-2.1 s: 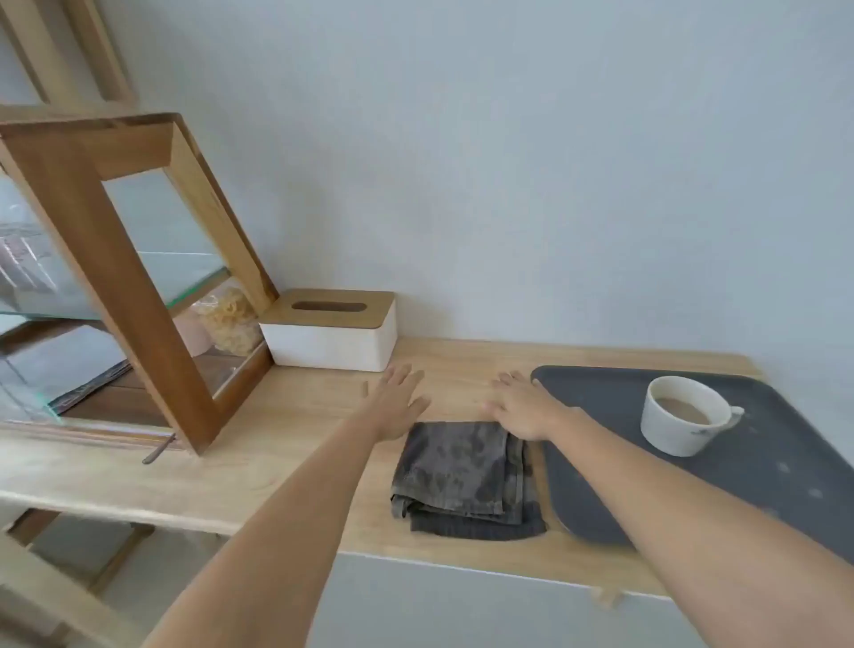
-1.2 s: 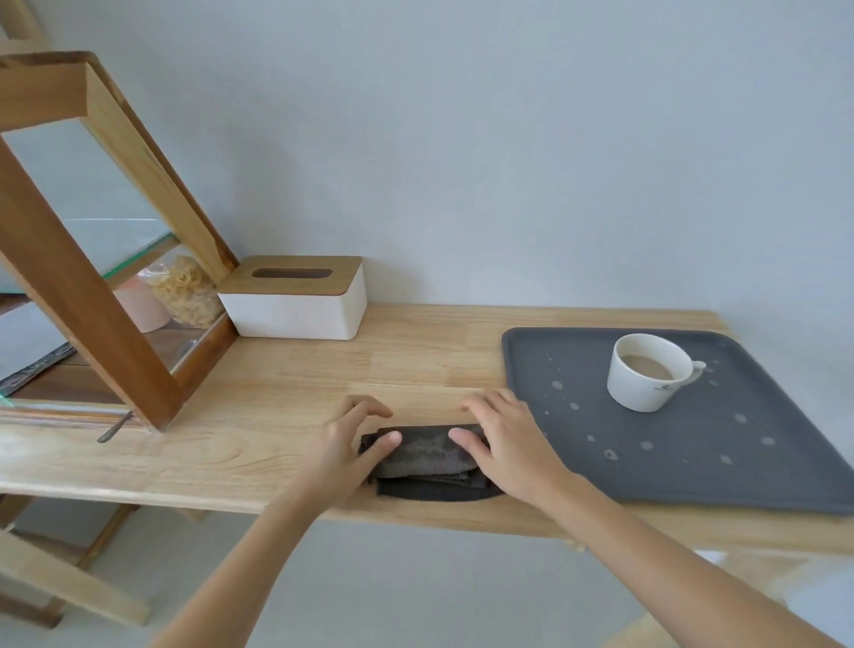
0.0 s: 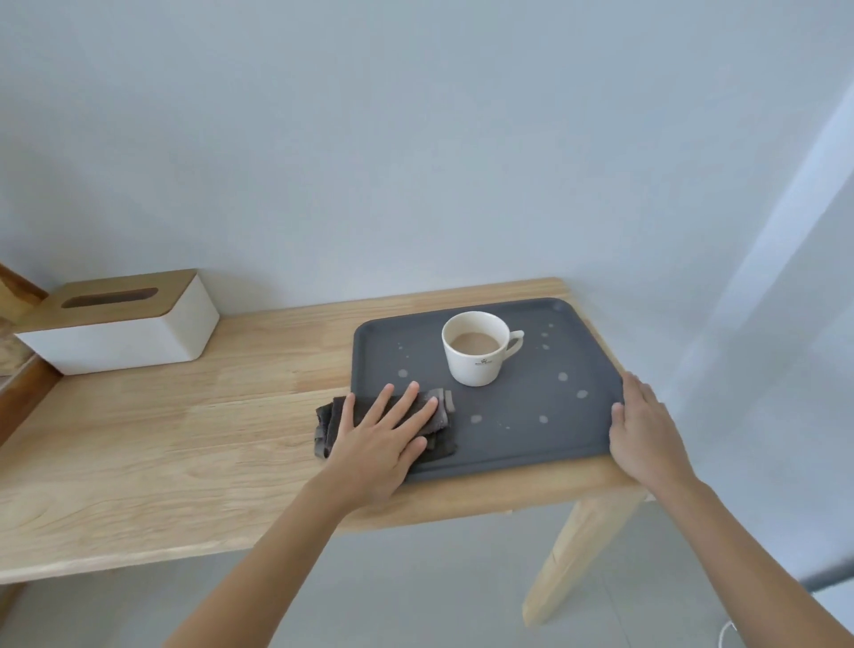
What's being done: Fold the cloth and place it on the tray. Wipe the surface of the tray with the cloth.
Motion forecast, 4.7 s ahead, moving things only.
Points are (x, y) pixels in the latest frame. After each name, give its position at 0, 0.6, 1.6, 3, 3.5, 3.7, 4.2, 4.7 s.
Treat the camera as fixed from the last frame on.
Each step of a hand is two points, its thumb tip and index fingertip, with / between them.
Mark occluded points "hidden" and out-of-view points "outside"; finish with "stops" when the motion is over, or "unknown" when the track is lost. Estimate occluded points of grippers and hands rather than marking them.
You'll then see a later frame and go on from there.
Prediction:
dark gray cloth: (384, 425) (380, 344) (382, 442) (389, 449) (383, 446) (434, 444) (505, 404) (505, 347)
white cup of coffee: (475, 349) (475, 349) (475, 349) (376, 326) stops
left hand: (423, 436)/(434, 398) (413, 345)/(414, 321) (426, 467)/(427, 439) (378, 347)/(362, 311) (360, 331)/(333, 304) (358, 356)/(340, 340) (407, 400)/(362, 380) (417, 402)/(372, 380)
right hand: (623, 407)/(627, 378) (638, 416)/(626, 372) (640, 428)/(630, 379) (385, 344)/(390, 312) (392, 423)/(406, 410) (448, 417)/(445, 393) (524, 393)/(514, 358) (488, 340)/(502, 311)

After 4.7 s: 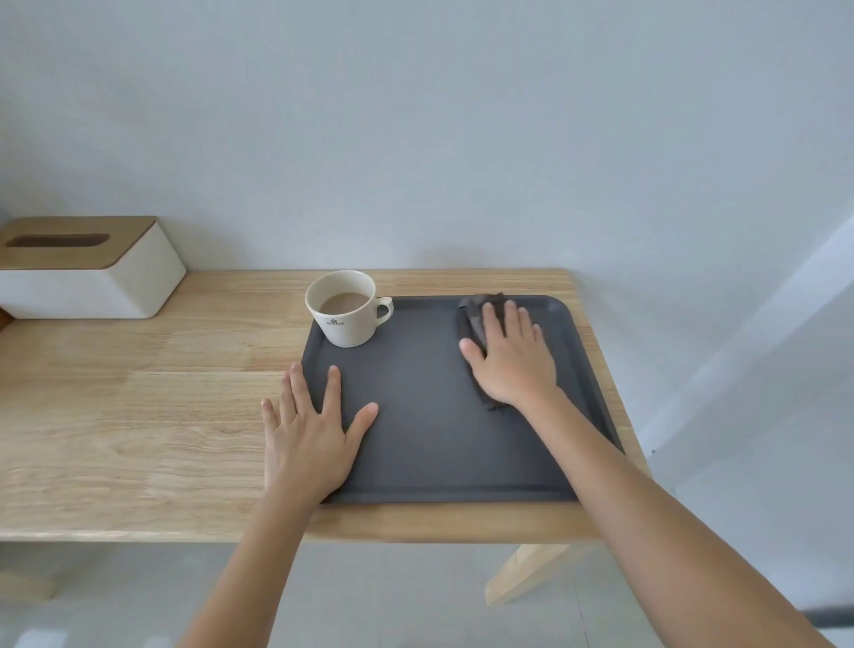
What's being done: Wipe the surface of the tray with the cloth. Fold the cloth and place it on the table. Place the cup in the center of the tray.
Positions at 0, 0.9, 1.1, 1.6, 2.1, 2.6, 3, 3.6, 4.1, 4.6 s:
dark gray cloth: (488, 345) (435, 420) (456, 426) (466, 419) (268, 340) (144, 419) (168, 438) stops
white cup of coffee: (343, 309) (343, 309) (343, 309) (343, 309) (343, 309) (343, 309) (343, 309) (343, 309) (403, 319) (445, 359)
left hand: (368, 404)/(329, 367) (354, 398)/(330, 365) (366, 393)/(350, 352) (422, 370)/(422, 364) (204, 280)/(189, 289) (77, 460)/(74, 445) (143, 484)/(161, 410) (322, 331)/(316, 291) (390, 340)/(380, 298) (437, 386)/(416, 340)
right hand: (466, 338)/(490, 305) (419, 424)/(427, 364) (480, 480)/(478, 410) (506, 404)/(513, 399) (336, 307)/(358, 327) (175, 457)/(169, 428) (190, 482)/(209, 402) (343, 338)/(361, 290) (412, 342)/(422, 300) (458, 388)/(468, 340)

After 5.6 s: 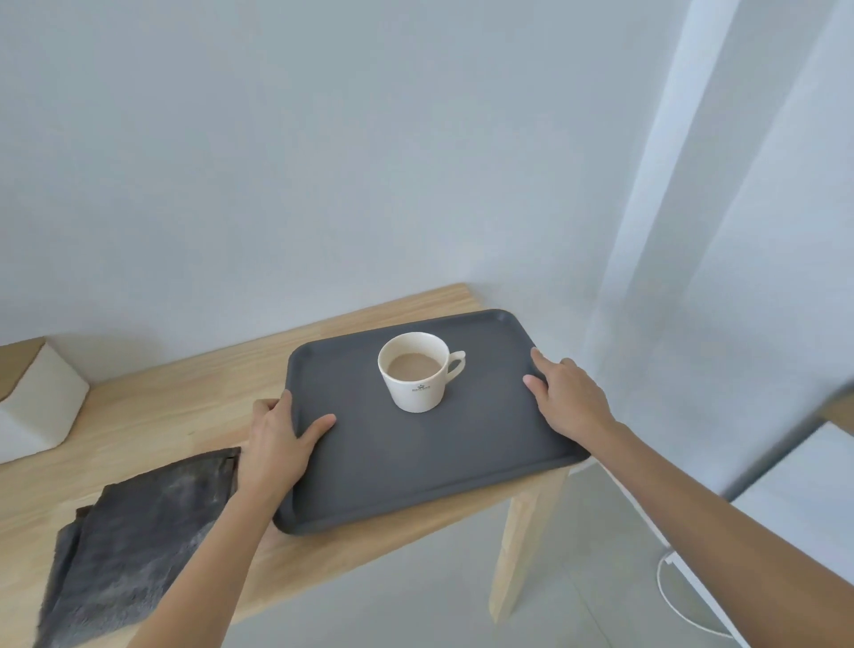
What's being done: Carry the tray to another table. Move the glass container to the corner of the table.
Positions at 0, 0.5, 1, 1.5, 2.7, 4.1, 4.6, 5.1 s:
gray plastic tray: (424, 412) (611, 422) outside outside outside stops
white cup of coffee: (415, 371) (619, 371) outside outside outside stops
left hand: (331, 413)/(301, 415) (517, 377)/(488, 371) outside outside outside outside outside outside
right hand: (530, 371)/(534, 348) (779, 428)/(790, 398) outside outside outside outside outside outside

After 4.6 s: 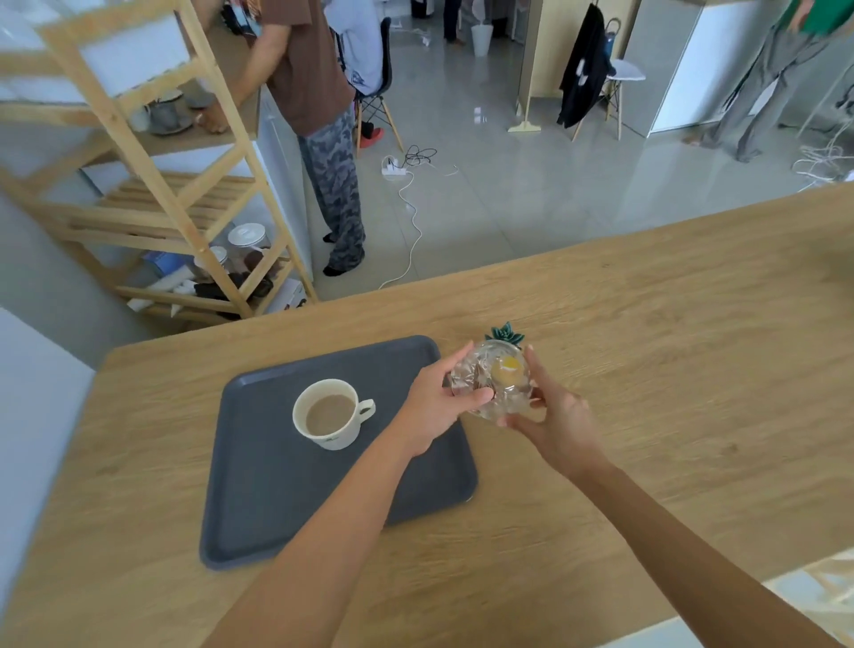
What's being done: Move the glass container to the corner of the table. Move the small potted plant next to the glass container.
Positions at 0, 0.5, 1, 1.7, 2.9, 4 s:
small glass container: (491, 378) (243, 343) (140, 384) (126, 366) stops
small potted succulent: (504, 335) (504, 335) hidden hidden (504, 350) (101, 400)
left hand: (496, 394)/(477, 339) (235, 358)/(212, 317) (123, 390)/(102, 367) (121, 365)/(88, 352) (499, 349)/(487, 326) (61, 409)/(60, 385)
right hand: (498, 419)/(530, 344) (252, 381)/(259, 301) (149, 407)/(146, 347) (147, 381)/(140, 316) (523, 345)/(518, 323) (95, 391)/(95, 369)

